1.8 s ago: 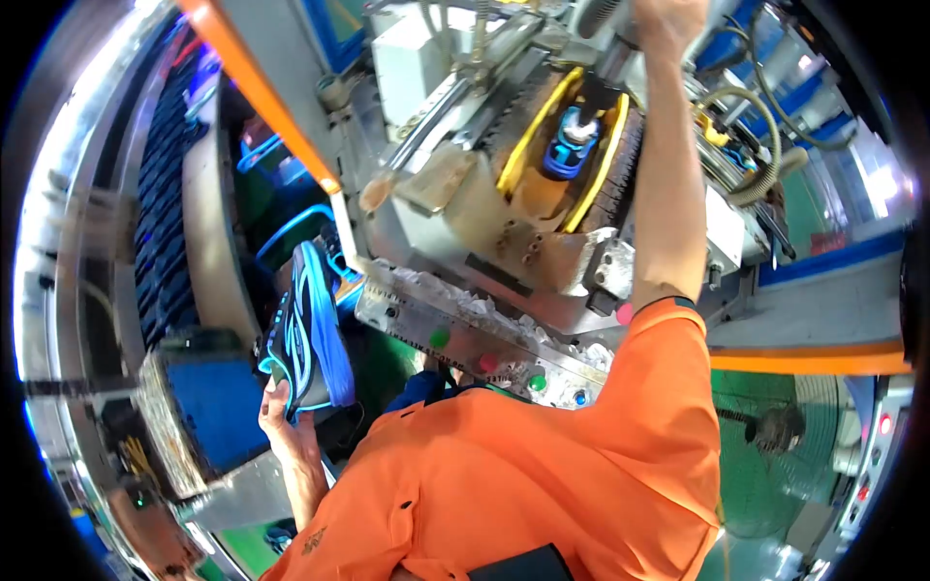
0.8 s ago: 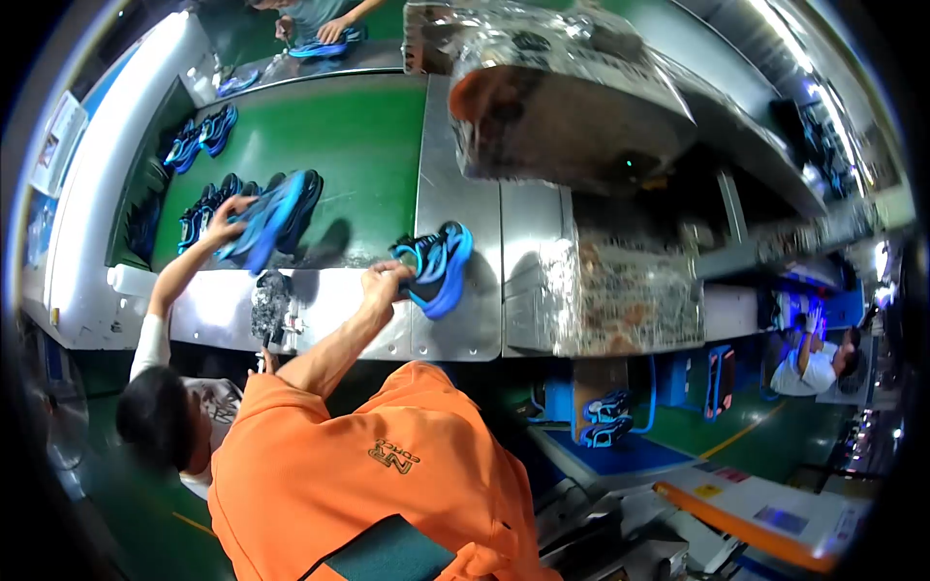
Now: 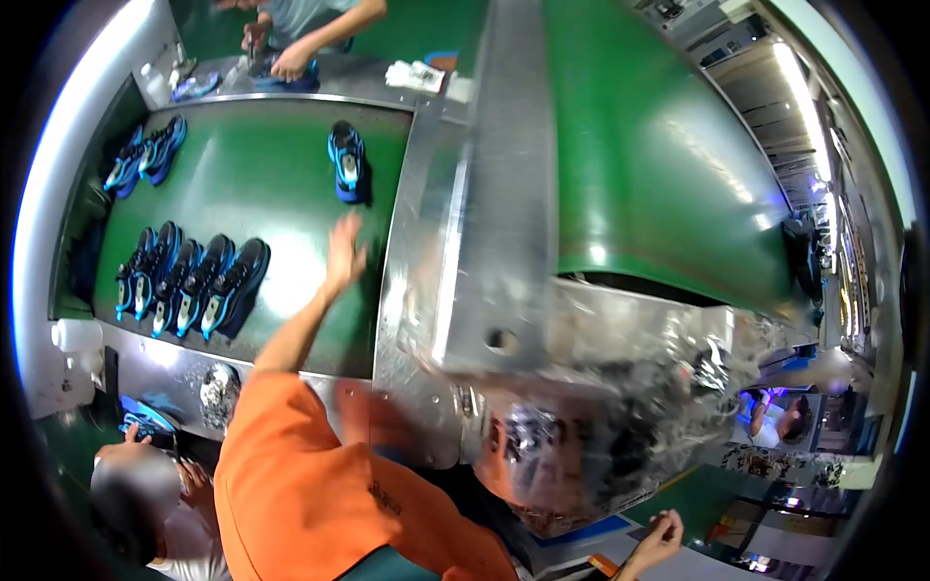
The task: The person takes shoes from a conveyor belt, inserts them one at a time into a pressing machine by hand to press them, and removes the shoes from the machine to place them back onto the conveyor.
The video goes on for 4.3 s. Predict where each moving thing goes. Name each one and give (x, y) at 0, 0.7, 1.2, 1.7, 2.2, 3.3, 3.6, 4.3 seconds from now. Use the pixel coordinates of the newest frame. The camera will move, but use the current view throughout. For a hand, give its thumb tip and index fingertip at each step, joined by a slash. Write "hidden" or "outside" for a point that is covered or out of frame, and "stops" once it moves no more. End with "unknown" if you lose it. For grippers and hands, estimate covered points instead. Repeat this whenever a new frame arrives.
black and blue sneaker: hidden (823, 407) (823, 407) (823, 407) (823, 407) (823, 407) (823, 407) (848, 334)
left hand: (364, 250)/(358, 222) (616, 576)/(628, 571) (629, 569)/(634, 563) (629, 573)/(634, 568) (625, 580)/(628, 576) outside (802, 487)/(836, 447) (884, 319)/(880, 292)

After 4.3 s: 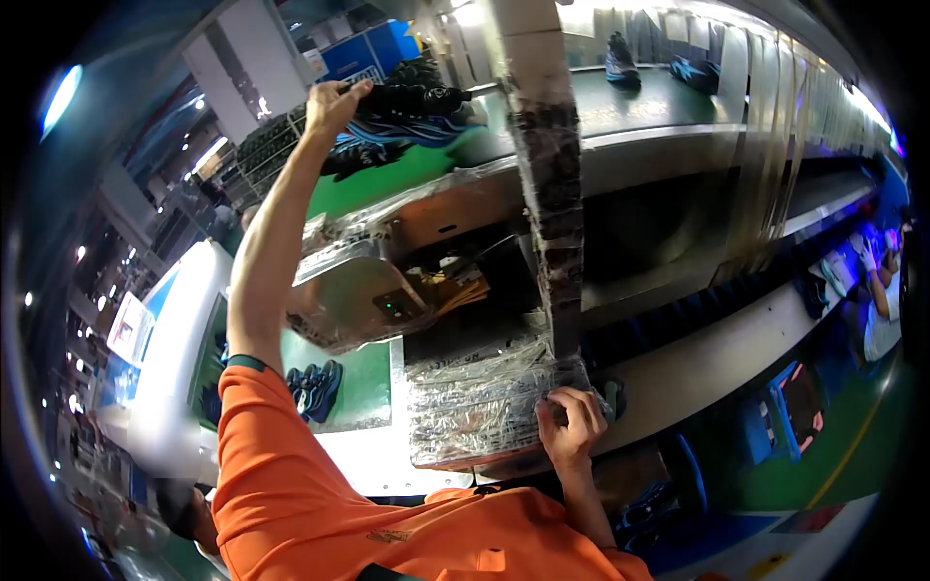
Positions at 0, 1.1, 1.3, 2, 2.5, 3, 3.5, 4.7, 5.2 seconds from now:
black and blue sneaker: (407, 116) (489, 396) (478, 377) (480, 503) (591, 568) outside (698, 548) (692, 560) (692, 560)
black and blue sneaker: hidden hidden hidden outside outside (701, 560) (621, 516) (536, 502) (526, 511)
left hand: (368, 84)/(357, 95) (462, 434)/(455, 384) (450, 429)/(449, 382) (444, 487)/(483, 473) (577, 541)/(593, 538) (692, 554)/(700, 540) (581, 492)/(589, 486) (487, 492)/(488, 483) (477, 502)/(480, 492)
right hand: (541, 399)/(556, 398) (478, 411)/(516, 338) (474, 382)/(492, 342) (427, 536)/(503, 534) outside outside (708, 542)/(717, 554) (793, 551)/(800, 565) (803, 547)/(813, 550)

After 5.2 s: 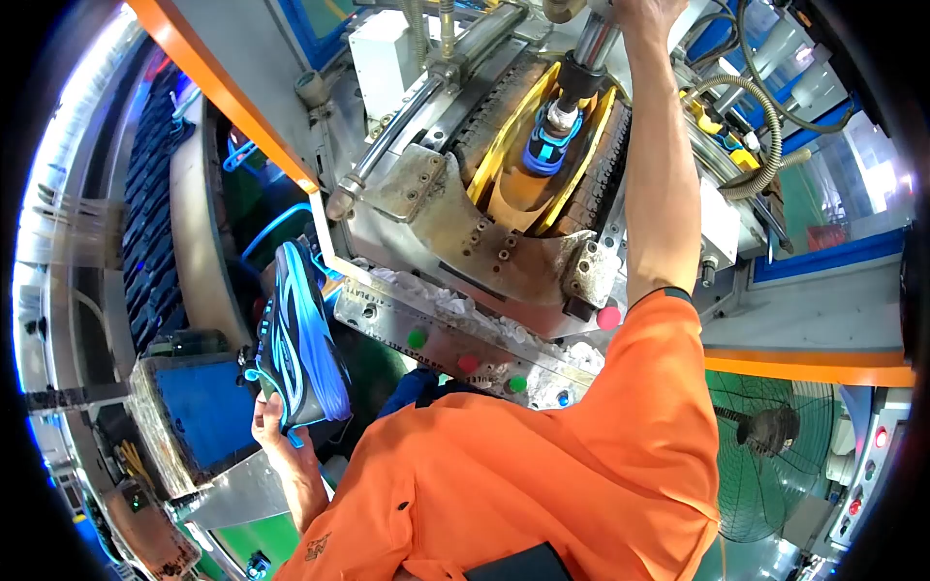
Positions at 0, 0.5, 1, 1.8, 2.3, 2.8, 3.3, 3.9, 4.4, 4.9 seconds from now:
black and blue sneaker: (298, 341) (266, 490) (280, 543) (234, 550) (250, 559) stops
black and blue sneaker: hidden hidden hidden (85, 495) (94, 504) (93, 460) (247, 351) (623, 281) (610, 138) (536, 142)
black and blue sneaker: hidden hidden hidden hidden hidden hidden (369, 317) (546, 129) (471, 121) (250, 267)
left hand: (275, 400)/(272, 388) (275, 521)/(272, 510) (291, 558)/(294, 556) (238, 562)/(243, 563) (242, 549)/(241, 564) (166, 558)/(156, 527) (214, 409)/(221, 365) (555, 148)/(531, 135) (459, 157)/(466, 160) (224, 334)/(229, 323)

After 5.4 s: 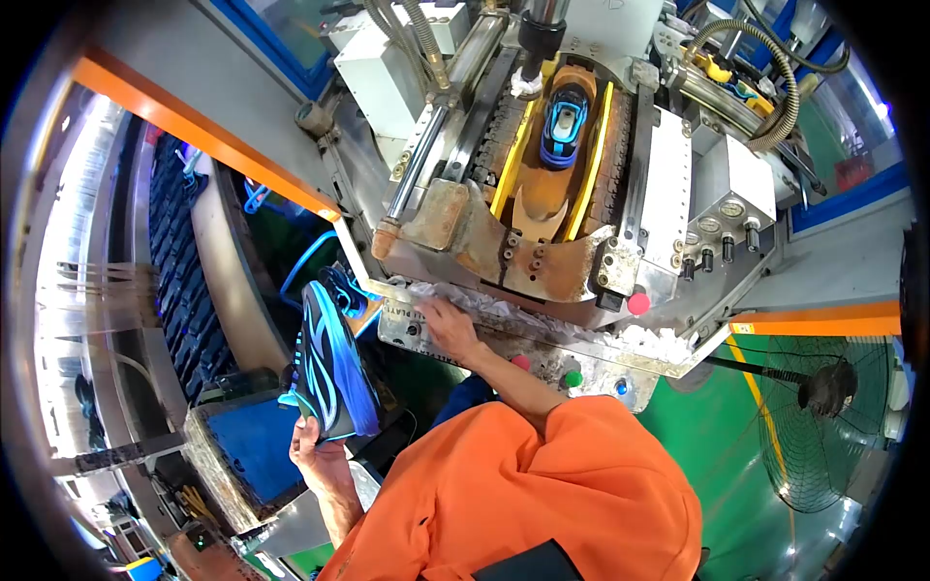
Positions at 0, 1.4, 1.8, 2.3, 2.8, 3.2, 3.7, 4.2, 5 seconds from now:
black and blue sneaker: (333, 363) (367, 541) (377, 562) (371, 557) (359, 568) (365, 572) stops
black and blue sneaker: outside outside outside outside outside (218, 566) (380, 374) (691, 315) (547, 143)
black and blue sneaker: hidden hidden hidden hidden hidden (548, 173) (548, 173) (561, 122) (310, 299)
left hand: (308, 425)/(305, 414) (364, 567)/(364, 562) (372, 575)/(377, 579) (365, 570)/outside outside (206, 567)/(213, 539) (378, 436)/(332, 380) (571, 138)/(548, 132) (287, 351)/(284, 337)
right hand: (432, 321)/(421, 308) (343, 553)/(319, 545) outside outside/(157, 569) outside (199, 565)/(196, 574) (408, 417)/(415, 360) (696, 361)/(725, 331) (539, 118)/(571, 107)

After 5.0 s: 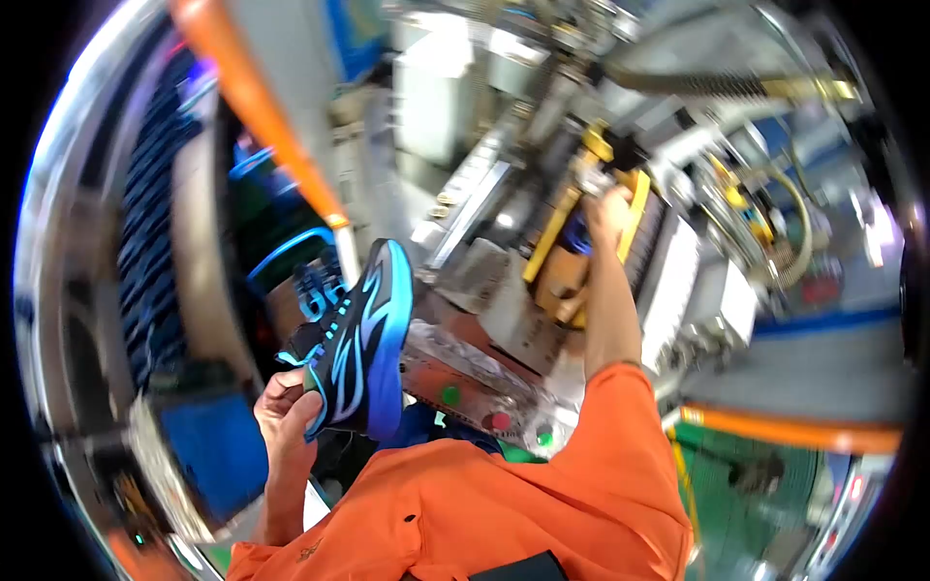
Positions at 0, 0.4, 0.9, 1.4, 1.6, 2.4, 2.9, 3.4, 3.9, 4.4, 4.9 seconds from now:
black and blue sneaker: hidden hidden hidden hidden hidden hidden hidden hidden (618, 258) (618, 258) (601, 242)
black and blue sneaker: (584, 221) (610, 276) (631, 251) (631, 251) (631, 251) hidden hidden hidden hidden hidden hidden
black and blue sneaker: (356, 346) (318, 489) (322, 454) (340, 466) (310, 514) (281, 571) (298, 559) (291, 568) stops
black and blue sneaker: hidden hidden hidden hidden hidden hidden hidden hidden (216, 538) (665, 393) (706, 298)
left hand: (316, 397)/(310, 378) (313, 532)/(307, 527) (310, 508)/(305, 503) (335, 519)/(327, 508) (309, 564)/(309, 558) outside (289, 571)/(291, 576) outside/(193, 557) (224, 549)/(211, 500) (601, 303)/(587, 281) (582, 231)/(579, 235)
right hand: (592, 200)/(624, 200) (578, 308)/(595, 282) (484, 373)/(491, 361) (688, 135)/(698, 130) (674, 159)/(684, 150) unknown

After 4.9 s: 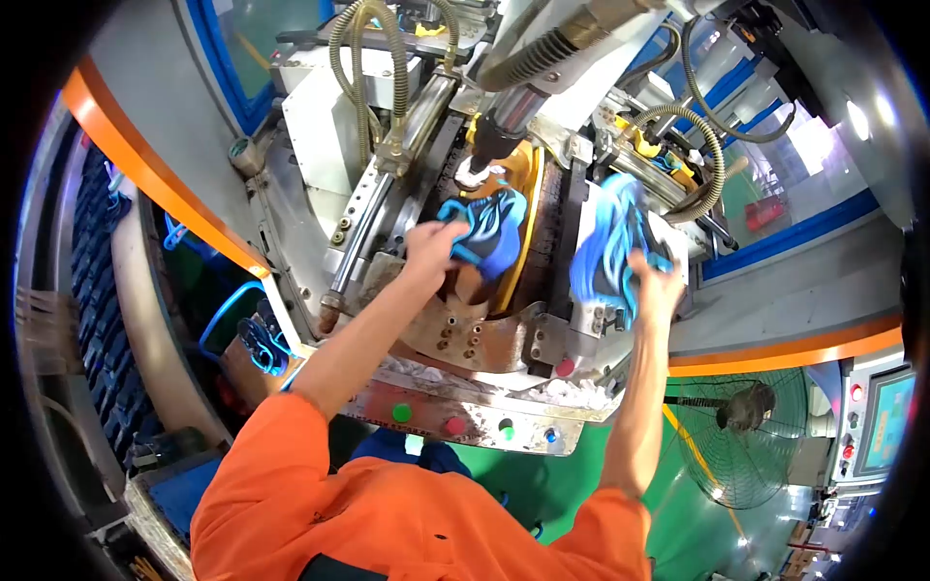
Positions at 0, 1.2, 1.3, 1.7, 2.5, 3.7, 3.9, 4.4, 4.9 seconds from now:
black and blue sneaker: (485, 231) outside outside outside outside hidden hidden hidden hidden
black and blue sneaker: hidden hidden hidden hidden hidden (377, 307) (377, 307) (502, 193) (292, 367)
black and blue sneaker: hidden hidden hidden hidden hidden (256, 334) (371, 326) (636, 373) (491, 212)
left hand: (466, 226)/(466, 230) outside outside outside outside (200, 366)/(225, 325) (302, 270)/(328, 260) (503, 212)/(488, 203) (265, 410)/(270, 384)
right hand: (633, 254)/(644, 249) (311, 455)/(301, 443) (227, 516)/(213, 513) unknown

